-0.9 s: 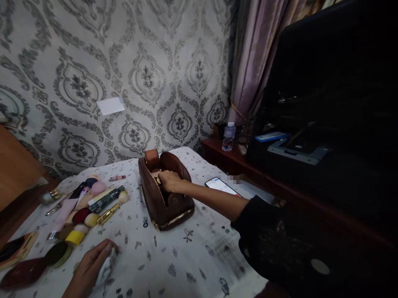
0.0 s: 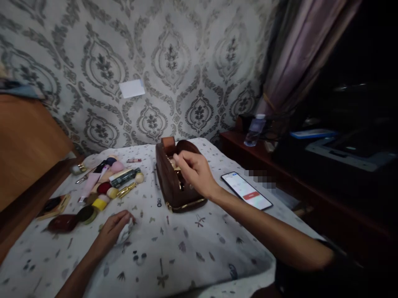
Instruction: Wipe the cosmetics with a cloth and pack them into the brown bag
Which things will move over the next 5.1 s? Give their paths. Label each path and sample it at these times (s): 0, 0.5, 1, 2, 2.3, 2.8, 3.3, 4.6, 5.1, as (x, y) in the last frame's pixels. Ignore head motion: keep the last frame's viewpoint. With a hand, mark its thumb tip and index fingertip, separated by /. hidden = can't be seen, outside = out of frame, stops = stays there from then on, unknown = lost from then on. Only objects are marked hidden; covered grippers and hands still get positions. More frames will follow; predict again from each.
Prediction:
white wiping cloth: (125, 231) (129, 220) (127, 219) (125, 217) (117, 211) (124, 228) (121, 224) (121, 226) (121, 222)
gold lipstick tubes: (127, 190) (127, 190) (128, 187) (130, 210) (131, 218) (135, 216) (135, 215) (135, 218) (135, 219)
left hand: (132, 213)/(134, 223) (130, 214)/(132, 222) (120, 192)/(123, 196) (129, 219)/(128, 219) (120, 207)/(123, 203) (130, 230)/(130, 221) (129, 226)/(123, 221) (129, 229)/(127, 222) (126, 221)/(126, 224)
right hand: (175, 155)/(180, 169) (149, 214)/(152, 222) (137, 207)/(138, 210) (129, 216)/(127, 219) (128, 221)/(130, 218) (127, 225)/(132, 217) (125, 221)/(132, 217) (126, 225)/(127, 222) (124, 223)/(131, 223)

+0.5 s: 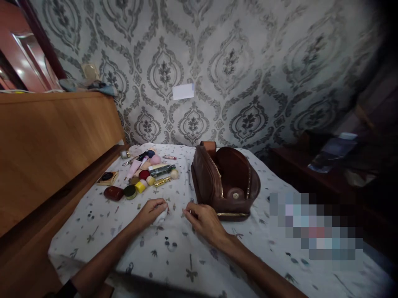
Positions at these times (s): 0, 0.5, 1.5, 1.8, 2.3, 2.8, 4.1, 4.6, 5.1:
white wiping cloth: (165, 209) (164, 207) (161, 205) (156, 198) (159, 214) (156, 210) (157, 211) (158, 208) (156, 214)
gold lipstick tubes: (162, 181) (164, 180) (163, 201) (163, 208) (166, 207) (167, 206) (167, 209) stops
left hand: (168, 203)/(167, 212) (161, 181)/(162, 186) (165, 208)/(163, 208) (159, 195)/(161, 192) (165, 218)/(164, 210) (163, 214)/(158, 208) (165, 217)/(162, 210) (164, 208)/(160, 212) (165, 223)/(159, 214)
right hand: (185, 210)/(187, 219) (174, 199)/(173, 202) (164, 205)/(163, 207) (164, 209)/(165, 208) (163, 213)/(167, 207) (164, 208)/(168, 206) (164, 211)/(164, 210) (164, 210)/(168, 212) (166, 210)/(167, 205)

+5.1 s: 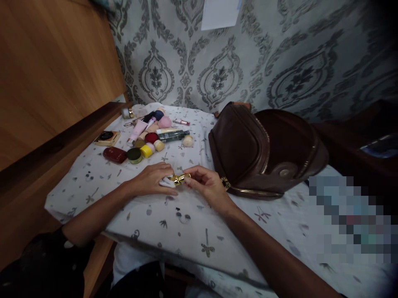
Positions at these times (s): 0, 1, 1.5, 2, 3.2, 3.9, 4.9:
white wiping cloth: (167, 182) (169, 183) (167, 174) (172, 176) (164, 176) (163, 181) (175, 180)
gold lipstick tubes: (180, 179) (186, 176) (190, 175) (182, 187) (179, 183) (175, 186) (191, 175)
left hand: (179, 194)/(171, 183) (182, 193)/(171, 184) (173, 170)/(168, 180) (179, 182)/(180, 165) (170, 158)/(170, 173) (174, 161)/(175, 179) (185, 189)/(187, 171)
right hand: (183, 180)/(183, 174) (187, 176)/(183, 171) (193, 168)/(187, 173) (179, 179)/(182, 194) (177, 189)/(176, 179) (174, 198)/(175, 189) (193, 168)/(188, 173)

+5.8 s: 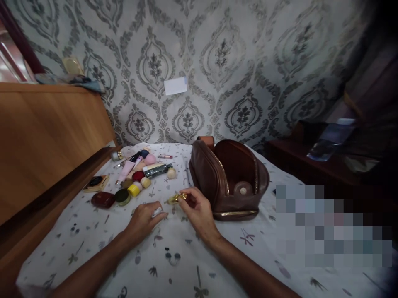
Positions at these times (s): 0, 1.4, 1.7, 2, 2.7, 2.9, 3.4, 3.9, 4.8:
white wiping cloth: (157, 212) (139, 186) (122, 172) (122, 174) (129, 177) (129, 178) (129, 178) (129, 176) (124, 168)
left hand: (167, 212)/(160, 218) (145, 184)/(145, 188) (129, 171)/(128, 172) (128, 174)/(126, 174) (131, 177)/(131, 177) (131, 177)/(131, 177) (131, 178)/(132, 177) (130, 177)/(131, 177) (124, 158)/(123, 154)
right hand: (180, 197)/(179, 195) (181, 209)/(174, 202) (180, 211)/(174, 203) (178, 211)/(174, 206) (181, 211)/(171, 204) (180, 210)/(172, 205) (180, 209)/(173, 205) (181, 209)/(173, 205) (185, 211)/(177, 200)

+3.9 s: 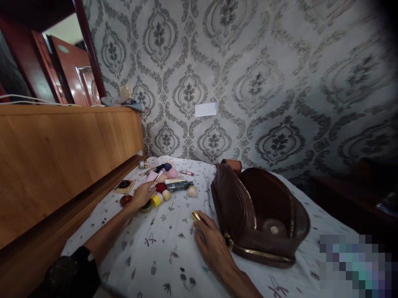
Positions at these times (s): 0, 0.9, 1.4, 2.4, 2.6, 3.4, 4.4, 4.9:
white wiping cloth: (153, 185) (151, 178) (149, 173) (168, 233) (164, 208) (171, 210) (182, 223) (171, 231)
frosted jar with gold lid: (143, 164) (150, 168) (155, 172) (184, 230) (184, 231) (184, 230) (187, 230) (183, 234)
left hand: (154, 187)/(154, 187) (148, 167)/(148, 163) (161, 175)/(159, 167) (165, 229)/(169, 227) (161, 201)/(166, 196) (176, 212)/(175, 200) (182, 222)/(184, 215) (172, 235)/(177, 219)
right hand: (199, 232)/(192, 225) (203, 236)/(196, 221) (191, 232)/(189, 219) (182, 244)/(187, 209) (180, 243)/(186, 208) (181, 246)/(189, 206) (181, 245)/(193, 204) (179, 247)/(187, 208)

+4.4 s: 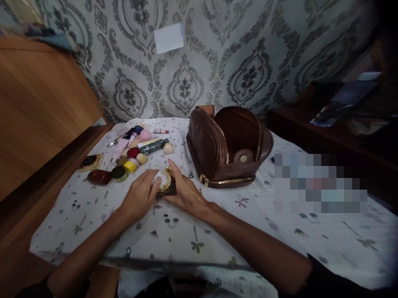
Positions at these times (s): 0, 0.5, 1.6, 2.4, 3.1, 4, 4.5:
white wiping cloth: (159, 179) (148, 190) (146, 174) (149, 186) (147, 182) (145, 187) (143, 188)
frosted jar with gold lid: (166, 184) (162, 188) (156, 193) (161, 189) (158, 193) (156, 192) (157, 189)
left hand: (159, 178)/(161, 171) (150, 193)/(153, 177) (150, 173)/(153, 171) (153, 189)/(153, 175) (149, 182)/(153, 174) (146, 188)/(150, 184) (142, 196)/(153, 183)
right hand: (163, 198)/(168, 158) (161, 200)/(161, 164) (156, 204)/(151, 184) (155, 204)/(156, 170) (151, 206)/(155, 179) (157, 202)/(155, 181) (159, 198)/(158, 179)

